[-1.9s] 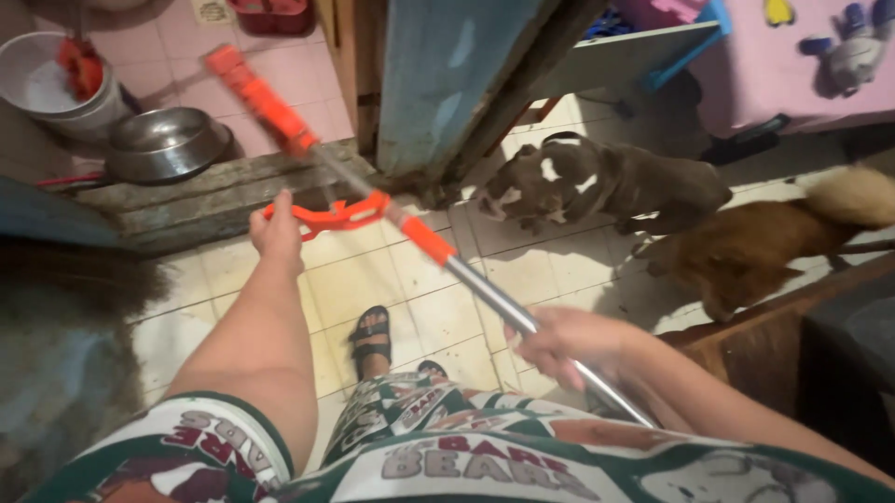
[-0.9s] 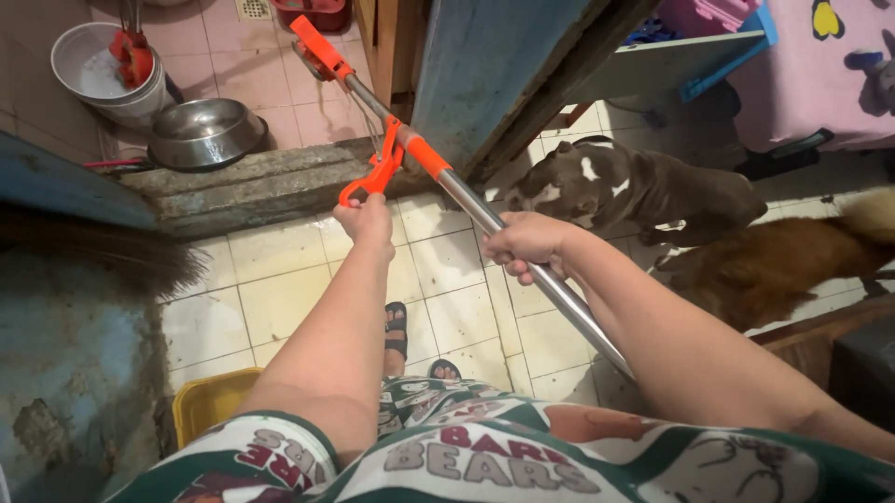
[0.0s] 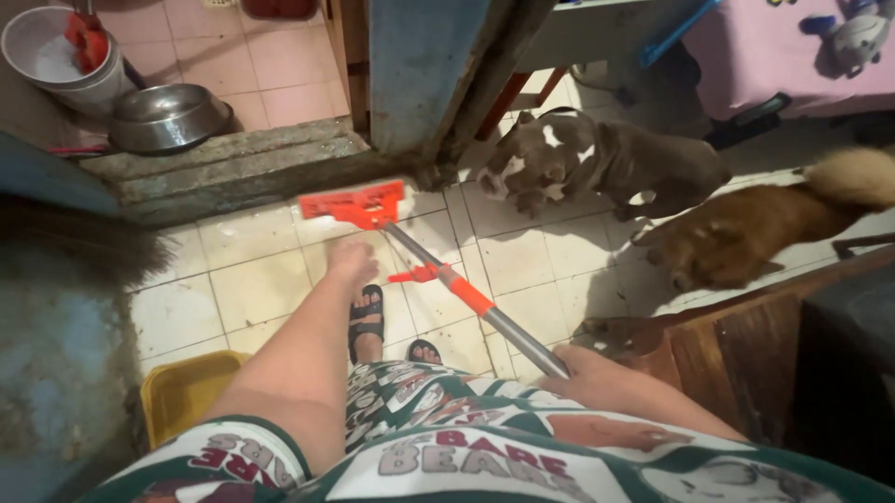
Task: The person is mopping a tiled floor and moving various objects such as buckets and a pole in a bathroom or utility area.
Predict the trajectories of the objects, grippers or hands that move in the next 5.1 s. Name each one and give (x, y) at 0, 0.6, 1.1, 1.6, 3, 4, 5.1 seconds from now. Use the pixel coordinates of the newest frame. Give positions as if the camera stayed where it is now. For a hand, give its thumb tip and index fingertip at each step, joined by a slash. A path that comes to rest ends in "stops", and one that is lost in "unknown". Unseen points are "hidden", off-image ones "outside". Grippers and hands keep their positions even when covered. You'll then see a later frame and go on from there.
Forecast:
orange sponge mop with metal pole: (470, 295) (447, 276) (374, 305) (223, 352) (330, 336) (336, 341) (371, 342)
yellow plastic tub: (192, 398) (192, 398) (192, 398) (192, 398) (211, 402) (216, 405) (206, 395)
left hand: (370, 249)/(371, 245) (375, 316)/(376, 320) (352, 366)/(352, 366) (264, 424)/(272, 423) (249, 445)/(247, 454) (229, 455)/(233, 460) (174, 473)/(167, 464)
right hand: (542, 380)/(551, 373) (504, 325)/(506, 316) (445, 346)/(455, 330) (287, 362)/(296, 354) (381, 382)/(392, 371) (342, 360)/(351, 341) (381, 364)/(389, 349)

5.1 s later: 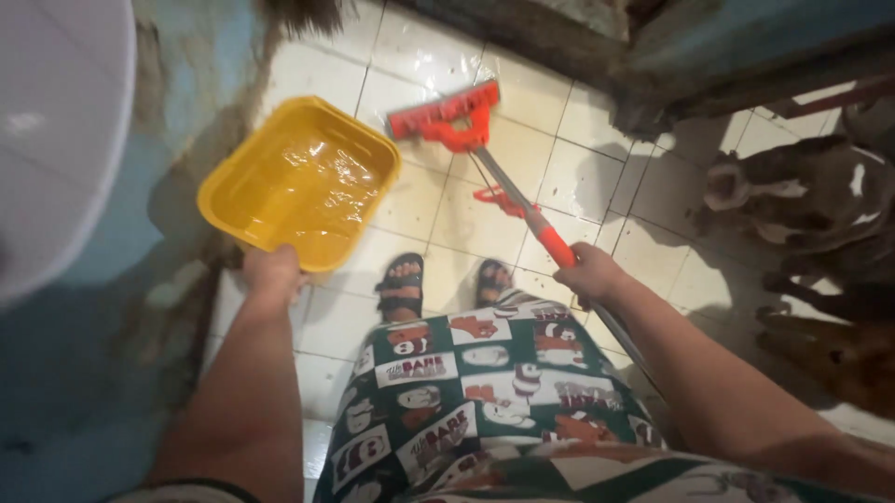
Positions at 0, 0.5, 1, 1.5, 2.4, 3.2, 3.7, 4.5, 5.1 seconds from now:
orange sponge mop with metal pole: (554, 245) (630, 198) (692, 153) (708, 139) (714, 132) (706, 129) (704, 133) stops
yellow plastic tub: (299, 184) (473, 50) outside outside outside outside outside outside outside
left hand: (283, 243)/(274, 229) (416, 103)/(410, 93) outside outside outside outside outside outside outside
right hand: (555, 275)/(563, 264) (639, 224)/(634, 217) (712, 178)/(696, 177) (727, 161)/(711, 161) (738, 156)/(721, 156) (729, 151)/(718, 152) (727, 155)/(713, 155) stops

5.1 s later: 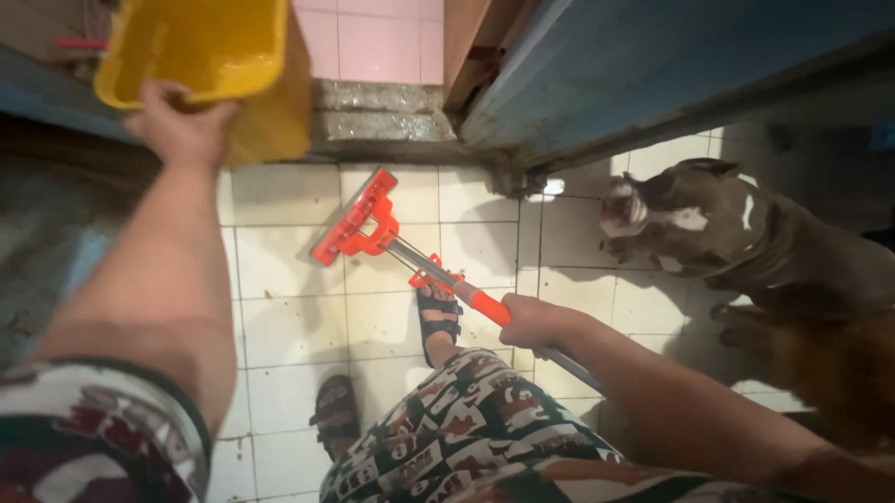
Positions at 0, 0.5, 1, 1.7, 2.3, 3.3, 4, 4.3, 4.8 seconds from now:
orange sponge mop with metal pole: (489, 307) (487, 316) (486, 327) (351, 341) (314, 338) (303, 312) (353, 390) (377, 421) (367, 452)
yellow plastic tub: (210, 63) (213, 119) (180, 111) (134, 100) stops
left hand: (238, 105)/(183, 89) (191, 109)/(142, 99) unknown
right hand: (508, 335)/(504, 320) (499, 346)/(500, 327) (494, 359)/(498, 338) (377, 363)/(380, 347) (362, 353)/(387, 346) (387, 332)/(425, 346) (430, 439)/(451, 445) (451, 479)/(470, 486) outside

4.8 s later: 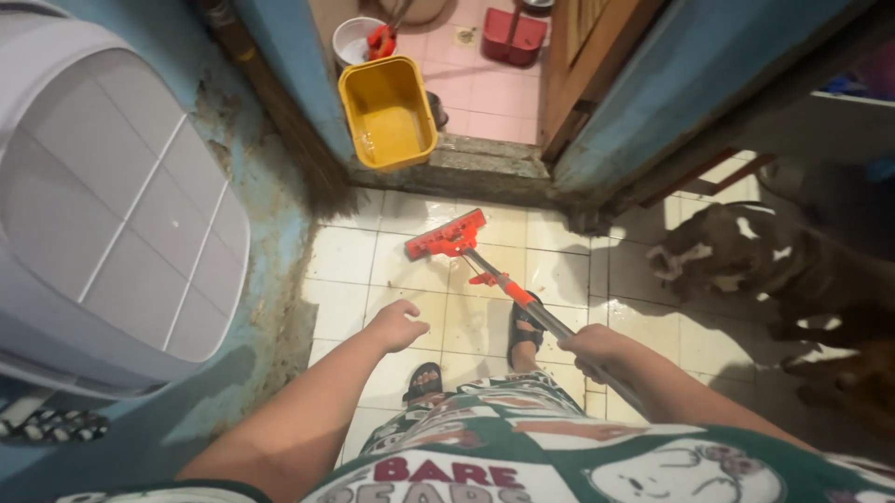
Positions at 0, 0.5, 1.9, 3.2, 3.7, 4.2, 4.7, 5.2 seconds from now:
orange sponge mop with metal pole: (516, 292) (525, 301) (642, 297) (609, 176) (595, 158) (591, 160) (588, 137) (583, 97)
left hand: (426, 329)/(415, 316) (423, 335)/(412, 321) (564, 212)/(540, 195) (561, 132)/(540, 123) (553, 123)/(536, 120) (520, 119)/(507, 122) (490, 103)/(483, 115) (505, 111)/(508, 129)
right hand: (562, 345)/(572, 357) (564, 366)/(566, 377) (743, 430)/(734, 417) (675, 247)/(681, 249) (662, 212)/(667, 213) (664, 209)/(660, 213) (647, 187)/(633, 190) (622, 144)/(618, 144)

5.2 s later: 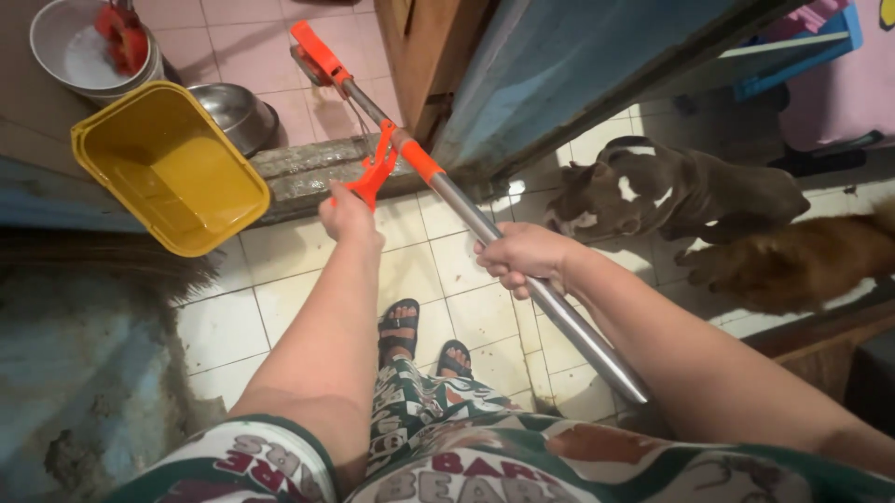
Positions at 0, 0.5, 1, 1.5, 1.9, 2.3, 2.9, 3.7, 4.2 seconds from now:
orange sponge mop with metal pole: (420, 161) (432, 181) (480, 288) (470, 296) (467, 323) (471, 314) (495, 321) (496, 329) (466, 330)
left hand: (328, 179)/(343, 192) (327, 198)/(330, 212) (387, 207)/(390, 219) (490, 292)/(462, 275) (493, 357)/(486, 341) (477, 335)/(467, 326) (456, 347)/(445, 335) (460, 376)/(445, 358) (446, 382)/(430, 361)
right hand: (484, 263)/(480, 253) (506, 295)/(508, 285) (621, 444)/(599, 416) (529, 380)/(534, 366) (524, 421)/(521, 398) (523, 404)/(527, 384) (547, 412)/(548, 399) (550, 417)/(552, 406) (522, 417)/(527, 401)

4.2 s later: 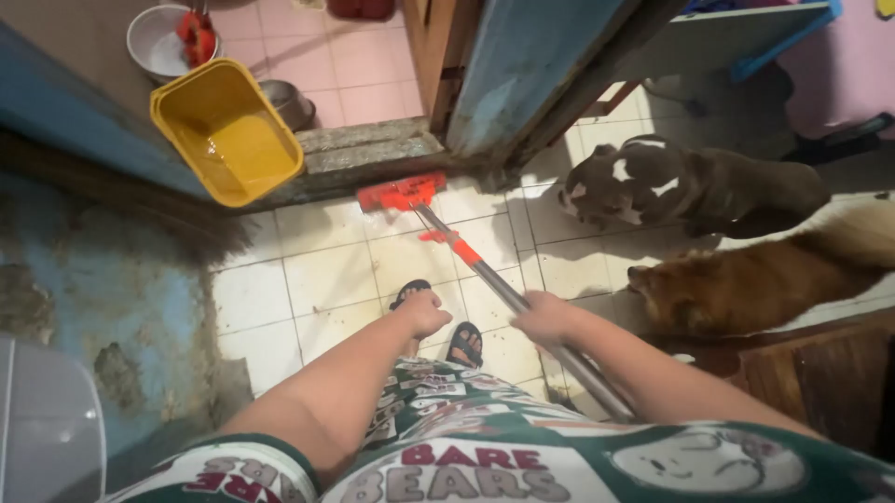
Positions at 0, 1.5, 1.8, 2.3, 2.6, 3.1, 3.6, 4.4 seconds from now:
orange sponge mop with metal pole: (466, 251) (428, 276) (391, 268) (467, 277) (465, 279) (515, 290) (518, 238) (454, 138)
left hand: (449, 318)/(436, 303) (429, 335)/(416, 322) (432, 332)/(418, 321) (434, 330)/(423, 317) (433, 324)/(421, 317) (414, 252)/(396, 248) (384, 180)/(387, 193) (383, 179)/(392, 185)
right hand: (516, 329)/(522, 323) (508, 317)/(516, 309) (463, 286)/(478, 286) (537, 315)/(545, 319) (544, 332)/(549, 331) (646, 411)/(623, 391) (659, 387)/(626, 367) (528, 230)/(521, 220)

